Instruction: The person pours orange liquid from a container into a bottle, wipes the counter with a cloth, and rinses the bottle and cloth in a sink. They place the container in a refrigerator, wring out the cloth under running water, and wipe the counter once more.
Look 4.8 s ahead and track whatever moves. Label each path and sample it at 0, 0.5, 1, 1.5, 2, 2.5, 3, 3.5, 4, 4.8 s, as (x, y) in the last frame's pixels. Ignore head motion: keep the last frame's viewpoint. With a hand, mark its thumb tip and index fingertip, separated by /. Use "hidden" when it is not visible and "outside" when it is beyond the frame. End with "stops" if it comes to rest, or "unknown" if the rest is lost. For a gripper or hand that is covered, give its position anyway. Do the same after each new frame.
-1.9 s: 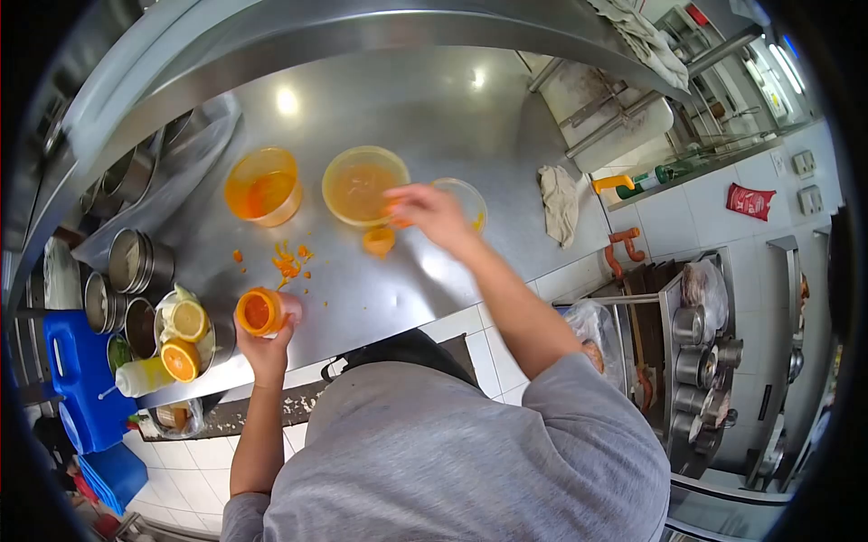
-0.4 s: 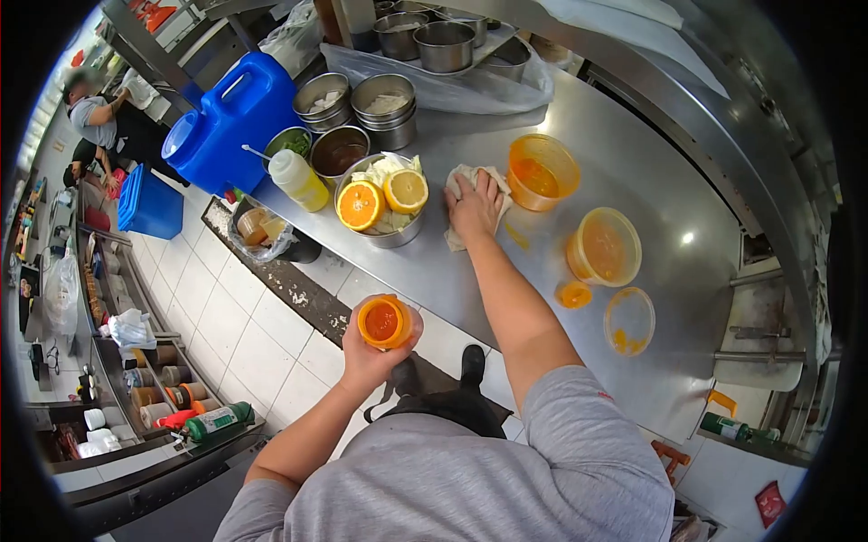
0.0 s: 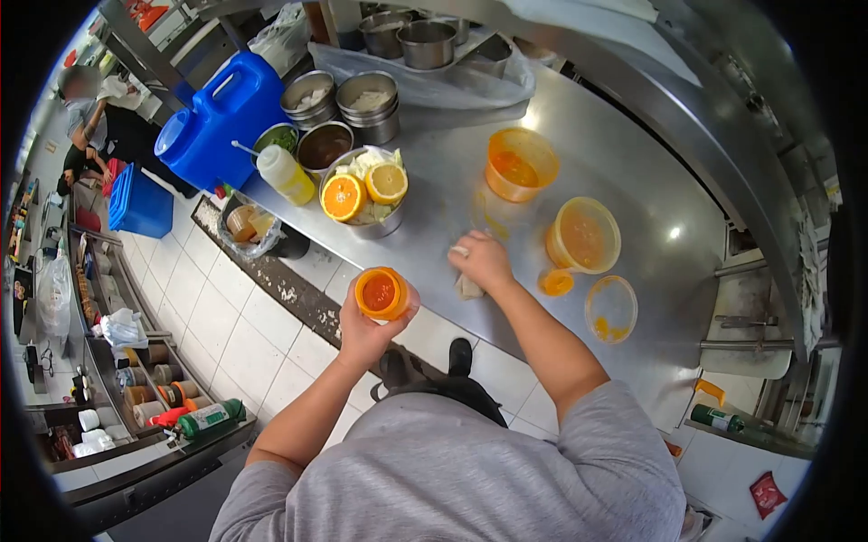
orange squeeze bottle: (384, 295) (405, 285) (449, 274) (411, 292) (576, 509) outside outside outside outside outside
squeeze bottle nozzle cap: (556, 282) (556, 282) (517, 261) (543, 281) outside outside outside outside outside outside
white cleaning cloth: (469, 275) (462, 241) (464, 244) (464, 244) (464, 244) (464, 244) hidden hidden hidden hidden
left hand: (412, 313)/(384, 275) (434, 303)/(407, 271) (463, 295)/(442, 253) (432, 316)/(412, 278) (555, 529)/(589, 501) outside outside outside outside outside
right hand: (458, 251)/(462, 244) (449, 257)/(450, 232) (509, 263)/(526, 246) (564, 271)/(554, 267) outside outside outside outside outside outside

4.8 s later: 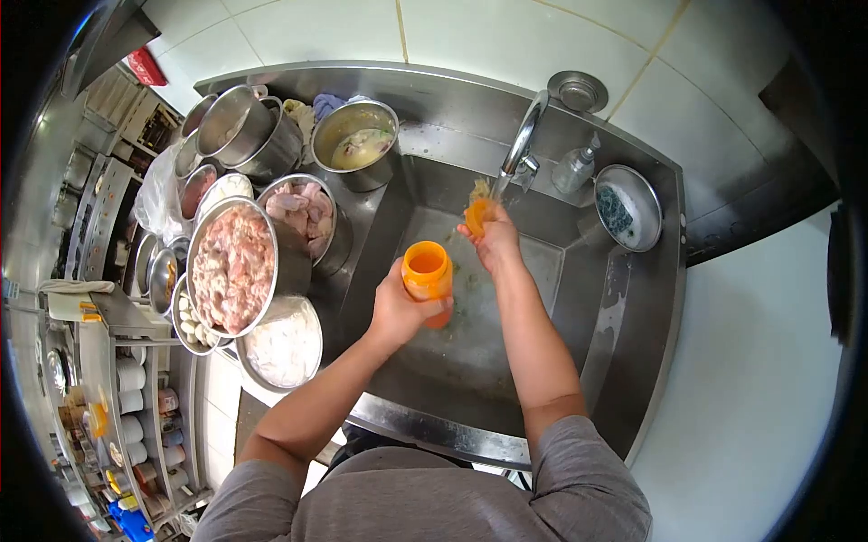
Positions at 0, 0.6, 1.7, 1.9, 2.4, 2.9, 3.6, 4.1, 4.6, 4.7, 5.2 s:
orange squeeze bottle: (429, 282) (483, 242) (447, 246) (440, 280) (424, 287) (439, 229) (474, 225) (529, 213) (535, 220) (536, 218) (541, 235)
squeeze bottle nozzle cap: (477, 215) hidden (539, 160) stops
left hand: (448, 297)/(426, 264) (492, 256)/(479, 226) (464, 250)/(439, 226) (455, 278)/(440, 256) (441, 286)/(427, 261) (451, 218)/(430, 197) (470, 194)/(491, 194) (525, 215)/(514, 204) (527, 251)/(527, 201) (528, 247)/(528, 197) (556, 202)/(544, 206)
right hand: (479, 207)/(475, 200) (538, 189)/(541, 153) (438, 203)/(433, 201) (440, 207)/(424, 222) (415, 213)/(405, 220) (459, 210)/(449, 191) (453, 237)/(481, 203) (538, 203)/(538, 197) (538, 203)/(549, 201) (542, 202)/(550, 197) (566, 225)/(552, 211)

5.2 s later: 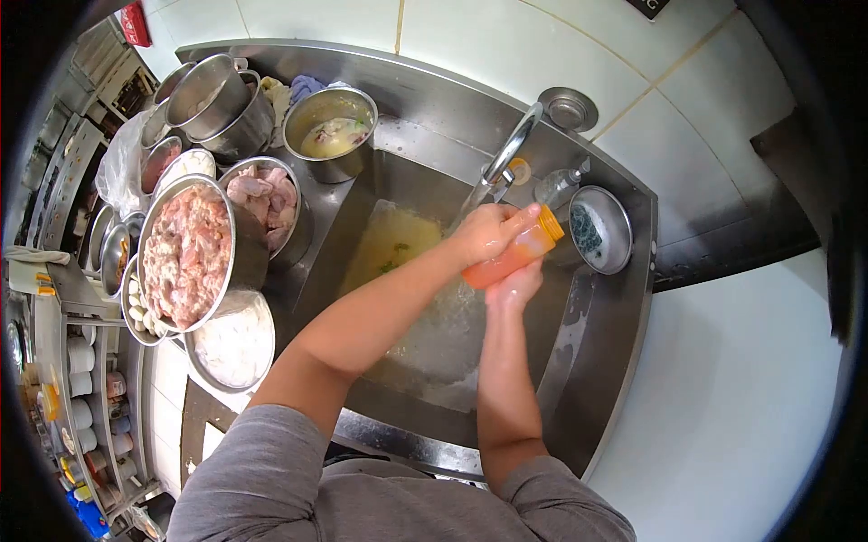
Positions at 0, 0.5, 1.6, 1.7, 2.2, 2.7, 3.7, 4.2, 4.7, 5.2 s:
orange squeeze bottle: (514, 249) (411, 257) (418, 242) (431, 242) (488, 237) (426, 305) (367, 337) (381, 334) (374, 373) (363, 308)
squeeze bottle nozzle cap: (518, 171) (518, 171) (518, 171) (518, 171) (518, 171) (517, 170) (369, 354) (364, 365) (330, 362) (340, 268)
left hand: (535, 218)/(519, 219) (431, 280)/(407, 236) (422, 255)/(425, 225) (424, 240)/(429, 221) (473, 209)/(466, 218) (437, 332)/(417, 288) (370, 361)/(346, 305) (381, 382)/(366, 319) (386, 422)/(426, 338) (399, 352)/(370, 267)
right hand: (540, 241)/(527, 226) (440, 208)/(434, 211) (417, 264)/(408, 217) (418, 266)/(419, 220) (473, 252)/(507, 215) (519, 179)/(528, 152) (387, 372)/(352, 324) (376, 398)/(346, 333) (338, 399)/(287, 298) (350, 319)/(339, 188)

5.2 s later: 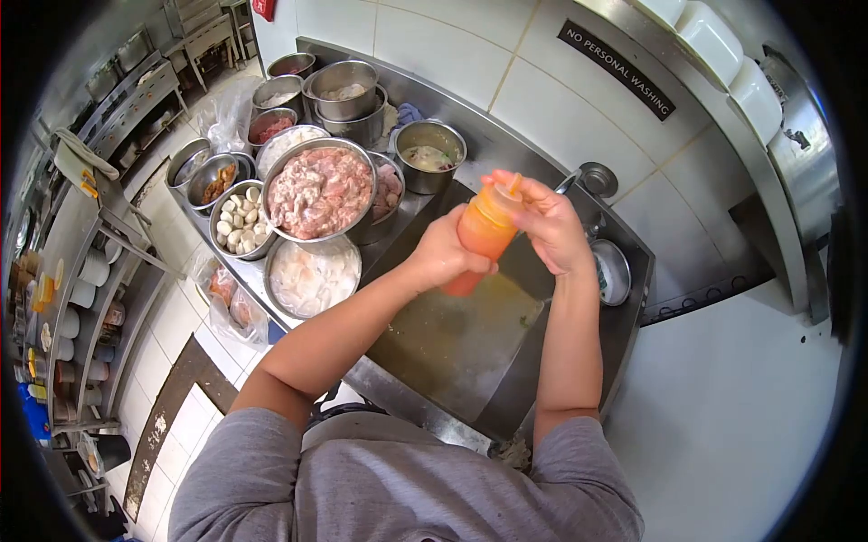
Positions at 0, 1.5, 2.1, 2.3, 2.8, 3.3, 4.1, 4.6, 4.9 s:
orange squeeze bottle: (479, 241) (487, 244) (455, 269) (456, 271) (459, 272) (456, 267) (478, 319) (474, 323) (469, 277)
squeeze bottle nozzle cap: (500, 199) (509, 212) (484, 268) (483, 271) (486, 272) (492, 255) (506, 275) (515, 287) (488, 239)
left hand: (497, 266)/(485, 223) (495, 274)/(483, 226) (441, 291)/(442, 257) (441, 294)/(442, 260) (440, 294)/(442, 260) (451, 290)/(446, 253) (473, 255)/(457, 239) (474, 297)/(463, 272) (475, 304)/(470, 263)
right hand: (511, 212)/(497, 172) (516, 220)/(516, 179) (532, 259)/(516, 265) (531, 266)/(512, 270) (520, 257)/(505, 259) (511, 221)/(505, 220) (508, 284)/(505, 280) (508, 279)/(515, 276) (520, 227)/(507, 220)

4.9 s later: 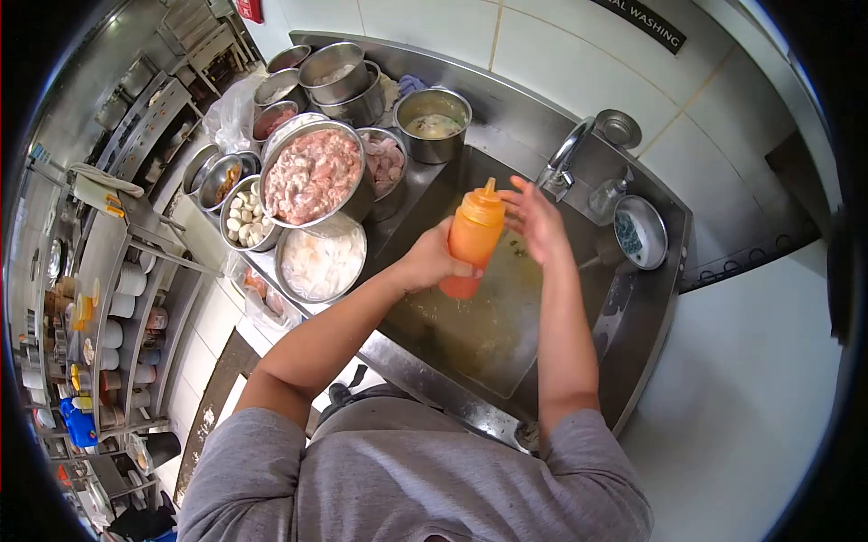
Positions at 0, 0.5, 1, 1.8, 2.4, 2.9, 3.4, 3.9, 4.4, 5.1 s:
orange squeeze bottle: (472, 245) (500, 231) (496, 206) (495, 218) (424, 293) (202, 401) (153, 449) (167, 479) (119, 440) (56, 371)
squeeze bottle nozzle cap: (484, 202) (523, 181) (503, 174) (497, 173) (417, 282) (175, 396) (134, 449) (149, 477) (105, 439) (47, 372)
left hand: (478, 275)/(474, 230) (510, 237)/(521, 221) (515, 213)/(501, 187) (491, 185)/(508, 199) (408, 319)/(401, 271) (198, 409)/(179, 400) (148, 448)/(142, 452) (156, 469)/(155, 481) (110, 431)/(110, 438) (49, 369)/(51, 369)
right hand: (526, 186)/(514, 180) (520, 187)/(503, 171) (517, 176)/(519, 166) (554, 189)/(554, 180) (578, 192)/(575, 188) (423, 204)/(428, 185) (316, 353)/(328, 354) (188, 294)/(189, 294) (91, 331)/(94, 330) (100, 276)/(100, 279)

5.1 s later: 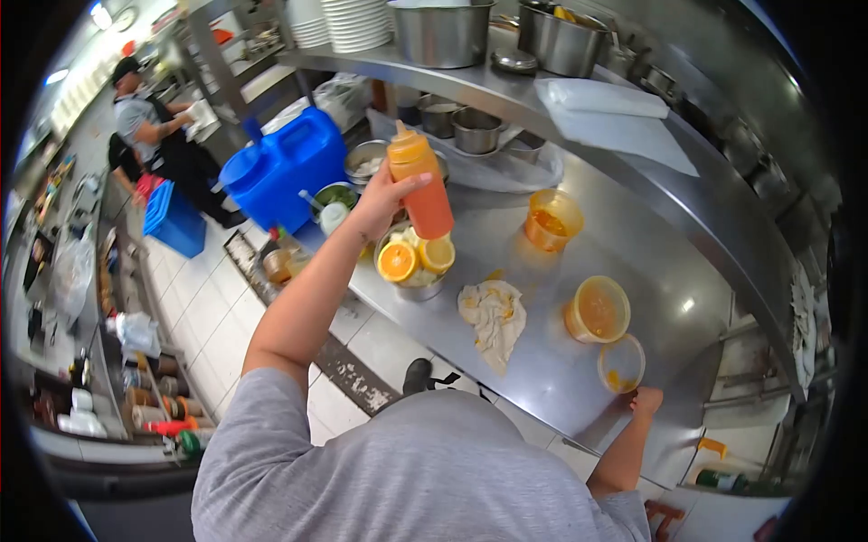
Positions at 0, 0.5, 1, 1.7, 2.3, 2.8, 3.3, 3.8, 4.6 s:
orange squeeze bottle: (422, 190) (480, 205) stops
squeeze bottle nozzle cap: (407, 145) (485, 183) stops
white cleaning cloth: (494, 320) (494, 320) (494, 320) (494, 320) (494, 320) (494, 320) (487, 302) (499, 306) (491, 283)
nearly empty orange-stained plastic tub: (552, 221) (552, 221) (552, 221) (546, 241) (544, 230) (478, 198) (213, 267) (293, 262) (293, 262)
clear round plastic lid: (621, 363) (636, 364) (578, 200) (551, 231) (552, 227) (464, 193) (198, 256) (277, 249) hidden
left hand: (429, 175)/(422, 158) (478, 203)/(476, 172) (412, 198)/(423, 176) (388, 208)/(398, 191) (490, 233)/(482, 199) (402, 204)/(397, 191) (176, 265)/(183, 262) (282, 313)/(282, 315) (365, 306)/(370, 308)
right hand: (643, 385)/(638, 393) (647, 389)/(644, 393) (566, 222)/(562, 209) (547, 222)/(575, 210) (570, 234)/(567, 234) (512, 227)/(504, 223) (459, 311)/(479, 286) (478, 305)/(489, 288) (479, 277)/(480, 265)

